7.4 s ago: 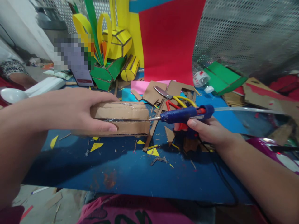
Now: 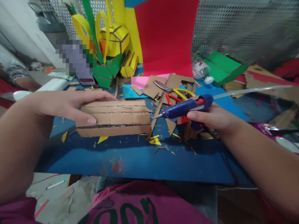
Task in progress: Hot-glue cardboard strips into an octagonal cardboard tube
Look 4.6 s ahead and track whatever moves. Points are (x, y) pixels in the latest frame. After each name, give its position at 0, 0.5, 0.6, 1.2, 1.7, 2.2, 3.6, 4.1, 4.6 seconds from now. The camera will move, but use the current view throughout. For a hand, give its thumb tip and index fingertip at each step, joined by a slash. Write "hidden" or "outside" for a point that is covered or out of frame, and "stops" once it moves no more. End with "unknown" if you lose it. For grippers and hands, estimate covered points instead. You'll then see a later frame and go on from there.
octagonal cardboard tube: (114, 118) (112, 118) (112, 118) (111, 117) (113, 116) hidden (123, 116) (122, 115) (118, 112)
blue hot glue gun: (186, 108) (185, 111) (185, 112) (184, 114) (183, 111) (183, 111) (188, 110) (185, 110) (182, 110)
left hand: (105, 120)/(111, 99) (105, 121)/(111, 99) (104, 121)/(111, 99) (98, 119)/(110, 99) (98, 118)/(110, 101) unknown
right hand: (181, 114)/(178, 119) (177, 120)/(176, 125) (177, 123)/(177, 127) (179, 125)/(174, 128) (181, 120)/(173, 125) (177, 120)/(173, 123) (179, 117)/(183, 121) unknown

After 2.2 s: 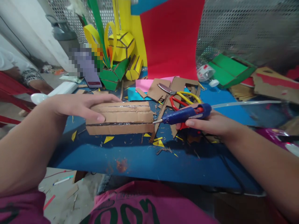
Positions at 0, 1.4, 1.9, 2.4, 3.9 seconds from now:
blue hot glue gun: (186, 114) (192, 114) (189, 114) (185, 113) (165, 122)
right hand: (180, 123)/(176, 126) (183, 120)/(186, 124) unknown

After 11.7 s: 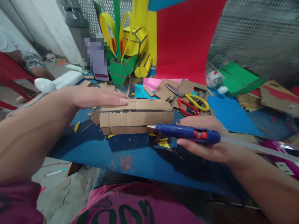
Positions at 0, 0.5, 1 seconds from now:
right hand: (172, 139)/(188, 144) (178, 141)/(189, 141) (171, 139)/(186, 140)

